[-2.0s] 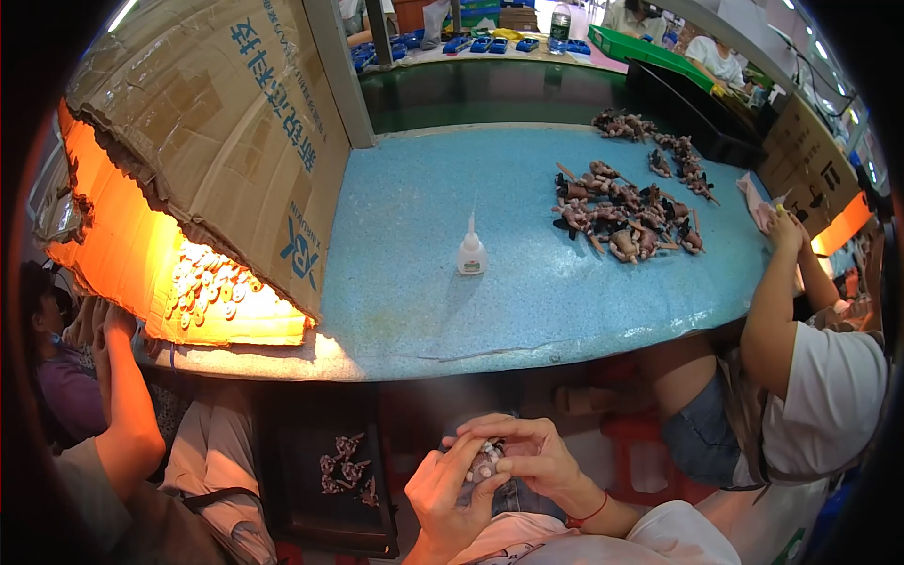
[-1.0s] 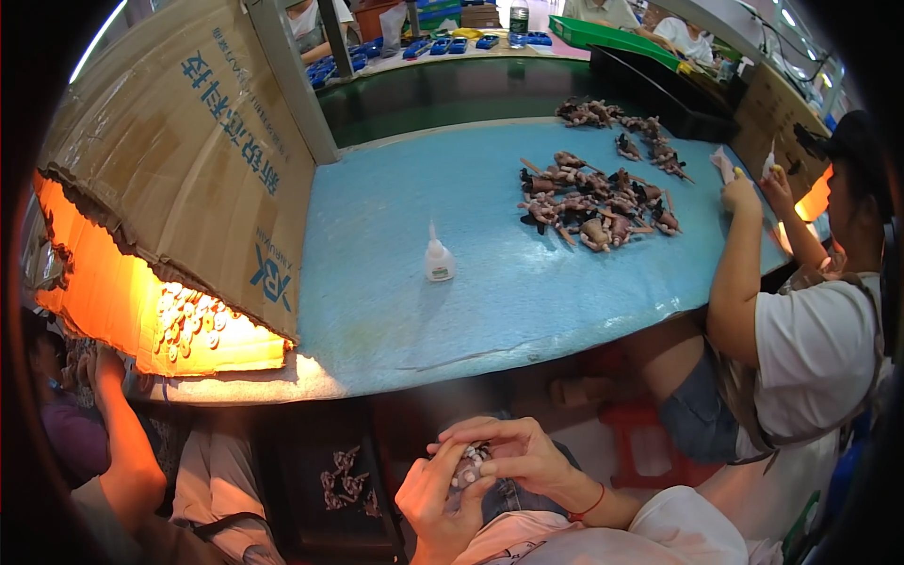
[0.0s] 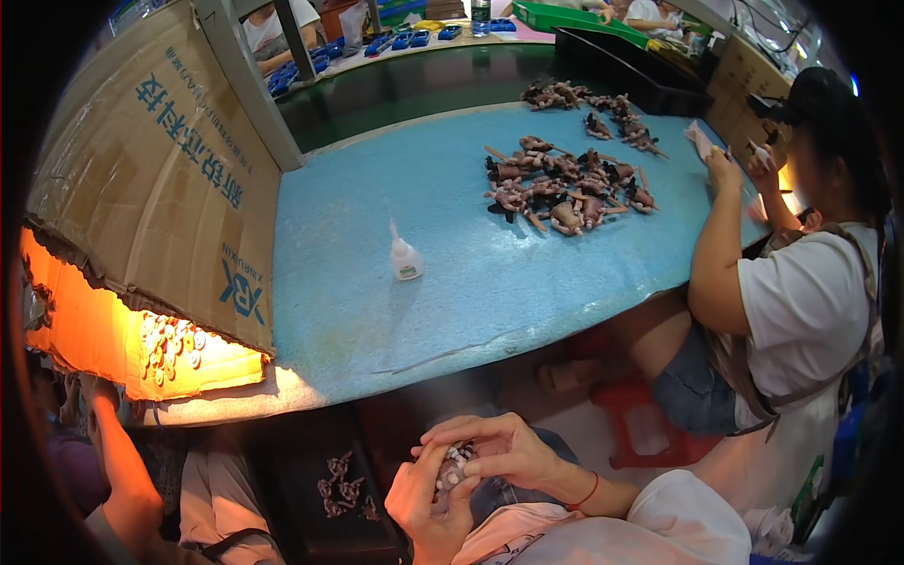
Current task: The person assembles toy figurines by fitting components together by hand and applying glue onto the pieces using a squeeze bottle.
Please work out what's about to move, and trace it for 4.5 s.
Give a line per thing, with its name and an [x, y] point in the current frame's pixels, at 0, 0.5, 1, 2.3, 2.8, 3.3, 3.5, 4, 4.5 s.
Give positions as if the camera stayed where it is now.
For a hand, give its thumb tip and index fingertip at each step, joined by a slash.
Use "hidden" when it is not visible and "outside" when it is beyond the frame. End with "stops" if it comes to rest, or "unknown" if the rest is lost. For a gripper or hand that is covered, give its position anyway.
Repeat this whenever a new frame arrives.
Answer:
pinkish-brown toy figurine with white armor: [452, 468] [453, 469] hidden [444, 458] [426, 469] [432, 470] [430, 471] [423, 481] [417, 494]

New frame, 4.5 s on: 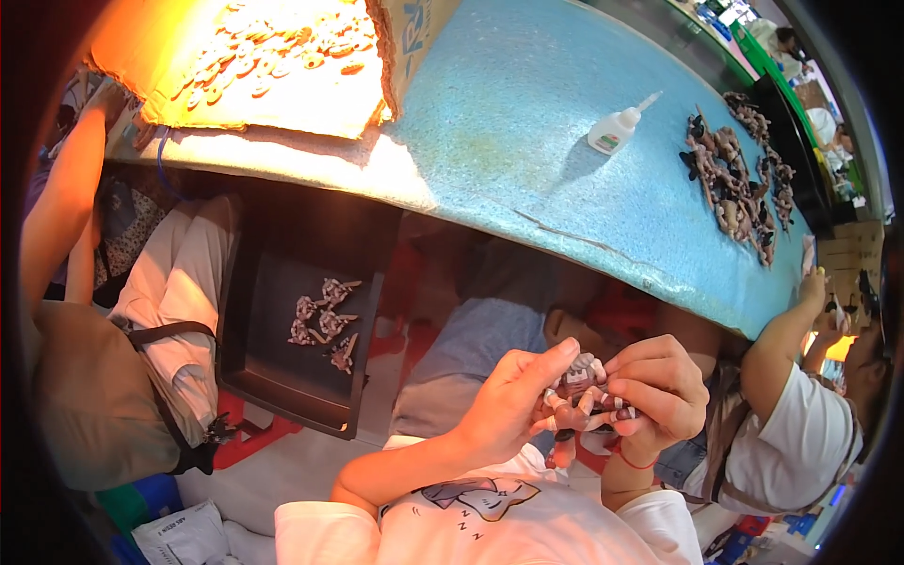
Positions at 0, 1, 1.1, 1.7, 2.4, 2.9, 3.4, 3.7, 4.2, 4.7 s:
pinkish-brown toy figurine with white armor: [582, 398] [587, 407] [587, 407] [576, 414] [339, 330] [314, 318] [338, 318] [346, 320] stops
left hand: [559, 336]/[591, 397] [575, 350]/[596, 410] [576, 350]/[596, 410] [570, 360]/[598, 404] [318, 320]/[352, 321] [330, 316]/[321, 315] [346, 319]/[344, 304] [458, 337]/[472, 320] [530, 379]/[546, 368] [541, 384]/[555, 376]
right hand: [595, 439]/[614, 385] [611, 437]/[618, 388] [611, 437]/[617, 388] [585, 448]/[602, 413] [540, 384]/[571, 304] [522, 354]/[516, 298] [570, 354]/[576, 328] [686, 301]/[693, 291] [730, 154]/[730, 140] [704, 176]/[693, 142]

